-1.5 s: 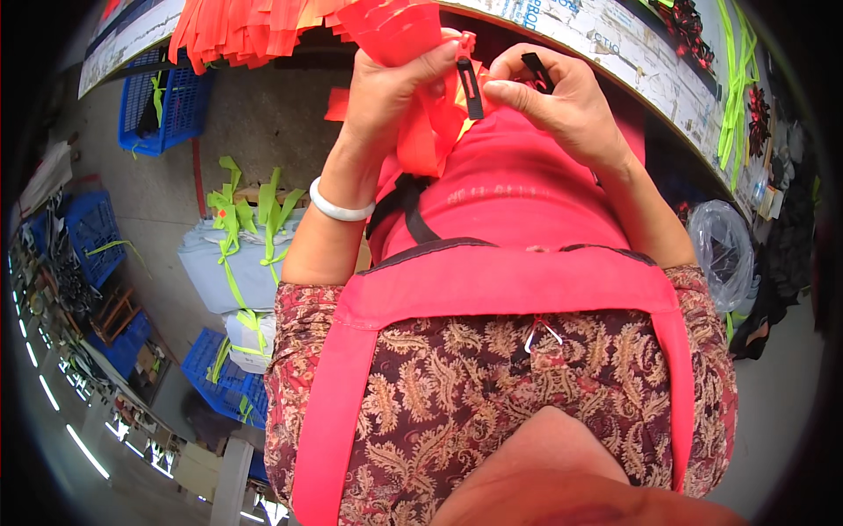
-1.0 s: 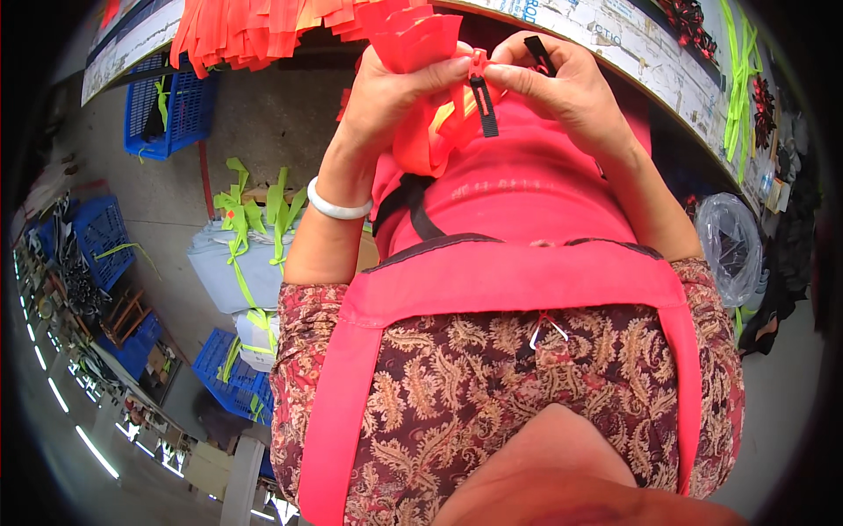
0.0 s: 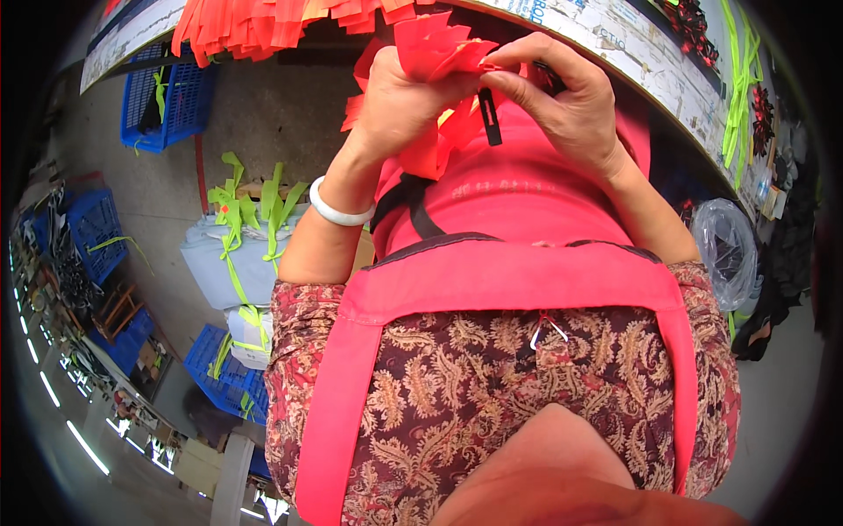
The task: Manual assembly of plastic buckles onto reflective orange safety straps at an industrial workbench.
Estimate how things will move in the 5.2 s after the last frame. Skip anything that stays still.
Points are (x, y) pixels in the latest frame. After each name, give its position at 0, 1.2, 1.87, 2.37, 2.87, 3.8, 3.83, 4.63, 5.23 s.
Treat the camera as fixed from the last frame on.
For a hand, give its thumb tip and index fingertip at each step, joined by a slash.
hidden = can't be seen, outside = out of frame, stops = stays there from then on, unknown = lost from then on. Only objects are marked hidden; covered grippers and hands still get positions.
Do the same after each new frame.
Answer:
black zipper pull: (490, 114) (470, 115) (459, 113) (460, 114) (464, 111) (471, 88) (471, 90) (481, 106) (486, 119)
black zipper pull: (549, 76) (552, 86) (548, 87) (545, 86) (548, 82) (539, 75) (543, 72) (546, 60) (543, 82)
orange strap: (485, 66) (489, 67) (482, 63) (484, 65) (484, 64) (470, 47) (472, 47) (483, 63) (483, 69)
left hand: (477, 83)/(483, 63) (484, 83)/(494, 61) (474, 73)/(484, 53) (472, 79)/(487, 60) (476, 75)/(487, 57) (458, 50)/(460, 39) (459, 51)/(461, 40) (471, 70)/(474, 56) (477, 86)/(480, 66)
right hand: (490, 81)/(493, 61) (498, 88)/(497, 69) (493, 86)/(497, 69) (490, 86)/(496, 69) (491, 85)/(495, 66) (500, 79)/(497, 78) (502, 77)/(499, 77) (500, 75)/(495, 78) (488, 89)/(491, 69)

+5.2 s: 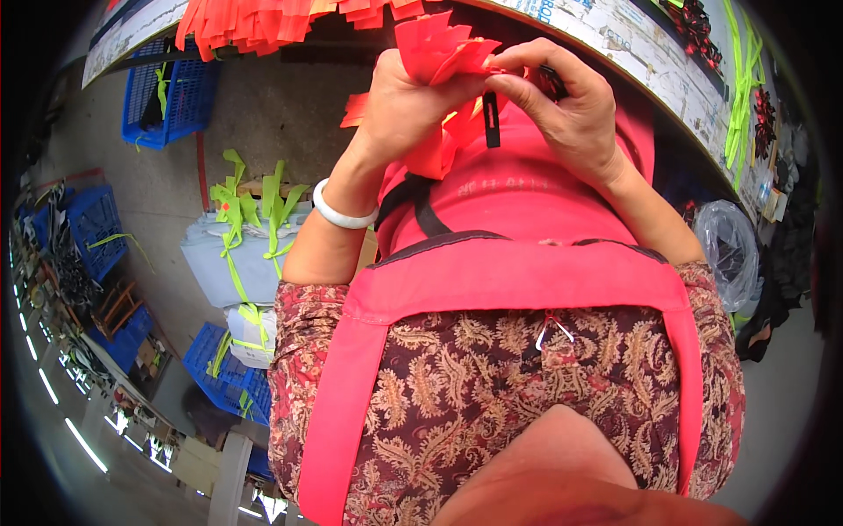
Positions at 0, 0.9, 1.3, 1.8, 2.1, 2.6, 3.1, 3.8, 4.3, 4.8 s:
bundle of orange straps: (429, 71) (438, 75) (441, 76) (460, 55) (447, 61) (509, 106) (520, 100) (498, 41) (484, 15) (431, 69)
black zipper pull: (491, 117) (493, 122) (494, 115) (516, 97) (515, 98) (553, 67) (534, 57) (545, 80) (515, 129) hidden
black zipper pull: (549, 80) (551, 84) (547, 78) (564, 63) (575, 78) (584, 47) (574, 43) (616, 76) (553, 95) (548, 40)
orange strap: (489, 67) (494, 69) (494, 63) (507, 53) (511, 62) (551, 49) (549, 54) (571, 64) (536, 57) outside
left hand: (483, 84)/(486, 63) (486, 89)/(494, 68) (484, 79)/(494, 59) (505, 63)/(513, 48) (498, 72)/(508, 52) (539, 48)/(550, 58) (539, 48)/(557, 47) (557, 44)/(559, 34) (538, 11)/(537, 9) (475, 36)/(484, 38)
right hand: (494, 87)/(497, 67) (498, 84)/(502, 67) (496, 79)/(499, 63) (519, 62)/(518, 51) (527, 73)/(524, 57) (558, 39)/(557, 46) (557, 32)/(562, 37) (576, 63)/(572, 57) (518, 105)/(508, 88) unknown

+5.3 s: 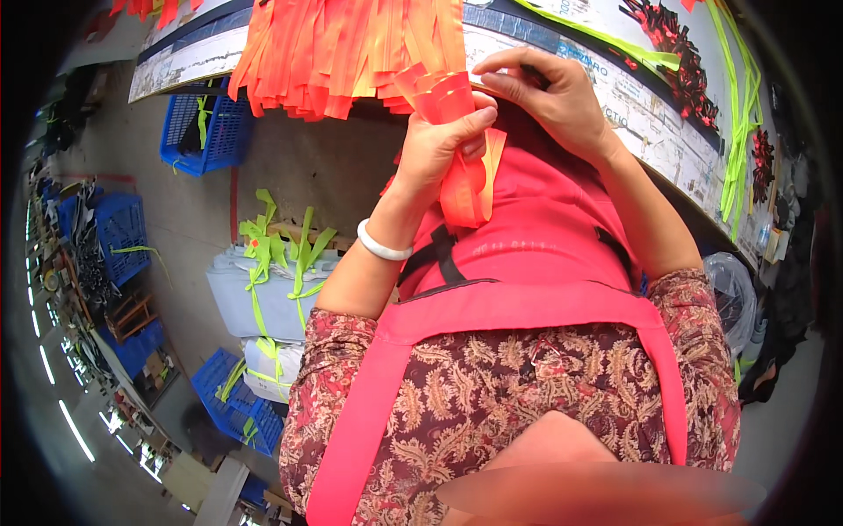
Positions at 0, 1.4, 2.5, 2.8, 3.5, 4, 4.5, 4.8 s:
bundle of orange straps: (450, 125) (482, 155) (466, 153) (467, 153) (470, 164) (477, 160) (466, 151) (468, 152)
black zipper pull: (533, 76) (529, 118) (529, 139) (538, 141) (534, 140) (529, 150) (516, 132) (540, 148)
orange strap: hidden (504, 136) (497, 152) (501, 149) (497, 137) (499, 164) stops
left hand: (488, 113)/(486, 105) (482, 137)/(493, 127) (492, 134)/(493, 127) (498, 135)/(501, 128) (494, 146)/(499, 136) (511, 143)/(513, 136) (493, 137)/(494, 131) (501, 138)/(507, 128)
right hand: (489, 82)/(481, 70) (510, 124)/(512, 141) (508, 143)/(507, 143) (515, 143)/(511, 143) (512, 151)/(510, 158) (507, 151)/(505, 146) (542, 123)/(521, 117) (557, 116)/(533, 107)

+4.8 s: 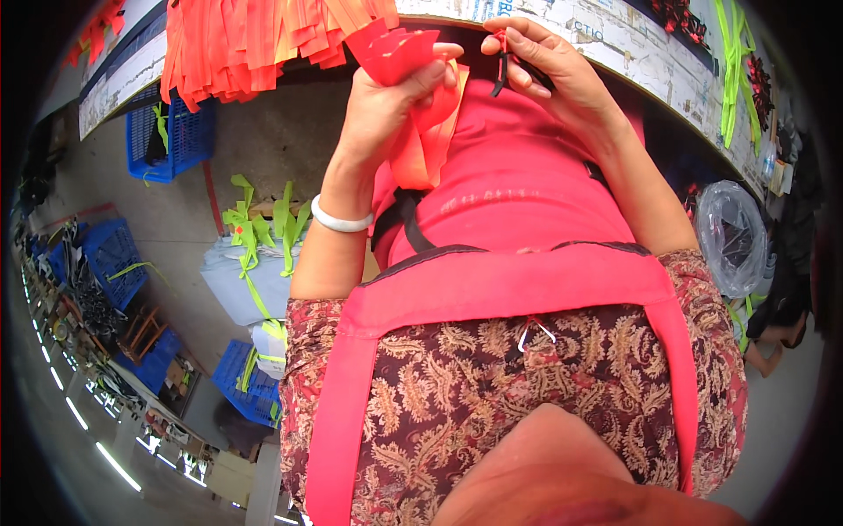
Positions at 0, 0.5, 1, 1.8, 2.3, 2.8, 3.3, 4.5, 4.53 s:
bundle of orange straps: (414, 89) (411, 81) (421, 84) (394, 68) (393, 73) (398, 80) (403, 78) (406, 87) (406, 87)
black zipper pull: (501, 71) (499, 84) (498, 88) (454, 92) (446, 105) (448, 120) (487, 53) (414, 97) (414, 97)
black zipper pull: (537, 76) (520, 82) (516, 89) hidden hidden hidden hidden hidden hidden
orange strap: (452, 95) (454, 87) (462, 53) (463, 49) (457, 66) (459, 77) (456, 63) (449, 69) (449, 69)
left hand: (448, 65)/(456, 55) (451, 63)/(459, 57) (460, 66)/(471, 59) (438, 56)/(440, 41) (434, 63)/(438, 50) (443, 80)/(446, 67) (454, 82)/(452, 58) (450, 93)/(454, 64) (449, 92)/(454, 67)
right hand: (514, 32)/(485, 27) (488, 39)/(471, 43) (480, 45)/(469, 50) (488, 33)/(475, 35) (473, 69)/(473, 69) (473, 82)/(474, 83) (470, 68)/(463, 55) (456, 89)/(459, 69) (456, 89)/(459, 69)

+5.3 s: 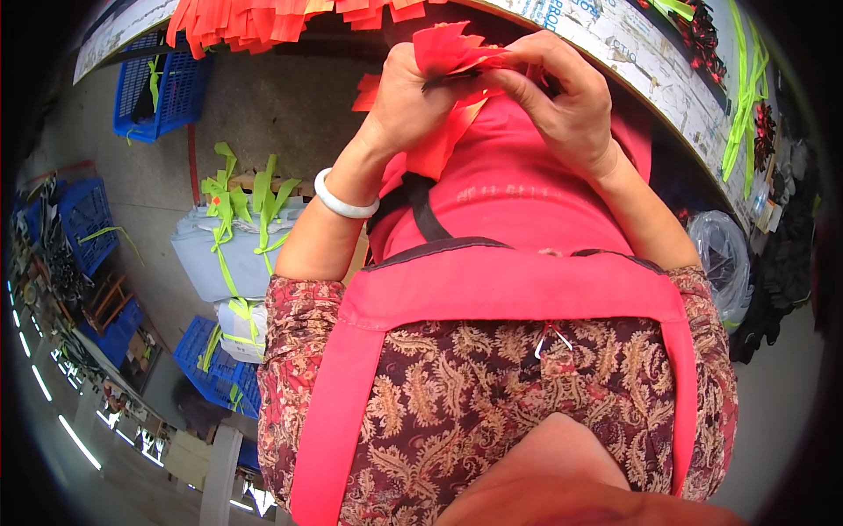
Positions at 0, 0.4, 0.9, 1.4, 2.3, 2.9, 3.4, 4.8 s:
bundle of orange straps: (443, 68) (447, 70) (434, 53) (425, 53) (406, 36) (450, 44) (455, 36) (475, 51)
black zipper pull: (448, 80) (455, 79) outside hidden hidden hidden hidden hidden
orange strap: (493, 58) (498, 60) (491, 75) outside hidden hidden hidden hidden
orange strap: hidden hidden hidden hidden (501, 29) (504, 60) (508, 60) (517, 35)
left hand: (482, 84)/(495, 57) (488, 86)/(495, 56) (485, 54)/(489, 44) (459, 44)/(461, 38) outside/(441, 10) (493, 44)/(491, 39) (495, 18)/(496, 33) (505, 54)/(515, 49)
right hand: (494, 77)/(501, 61) (495, 77)/(499, 56) (475, 92)/(469, 82) unknown

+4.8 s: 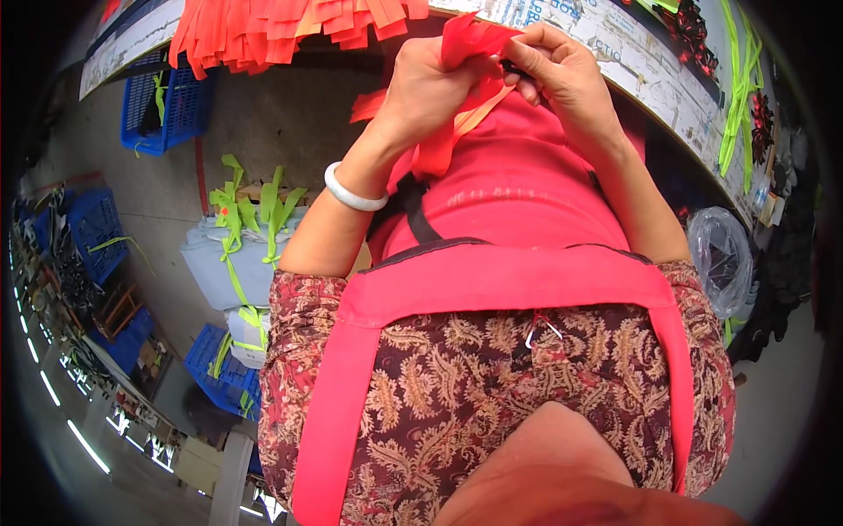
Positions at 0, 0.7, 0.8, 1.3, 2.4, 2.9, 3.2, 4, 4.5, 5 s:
bundle of orange straps: (458, 63) (425, 65) (430, 66) (420, 74) (418, 79) (416, 79) (428, 76) (422, 78) stops
black zipper pull: (516, 71) (468, 89) (491, 93) (478, 96) (472, 108) (477, 105) (494, 102) (482, 102) (474, 98) (479, 103)
orange strap: (498, 45) (487, 63) (489, 62) (488, 62) (480, 75) (480, 71) (481, 69) (469, 63) (460, 75) (471, 65)
left hand: (487, 64)/(496, 59) (463, 53)/(464, 43) (473, 62)/(475, 57) (465, 57)/(466, 57) (462, 65)/(466, 62) (461, 65)/(465, 63) (472, 83)/(471, 72) (464, 82)/(473, 62) stops
right hand: (511, 45)/(505, 48) (496, 80)/(488, 83) (507, 53)/(491, 54) (500, 69)/(488, 68) (491, 81)/(490, 80) (490, 78)/(486, 79) (497, 71)/(489, 65) (482, 79)/(478, 57) (474, 77)/(470, 61) (475, 78)/(478, 63)

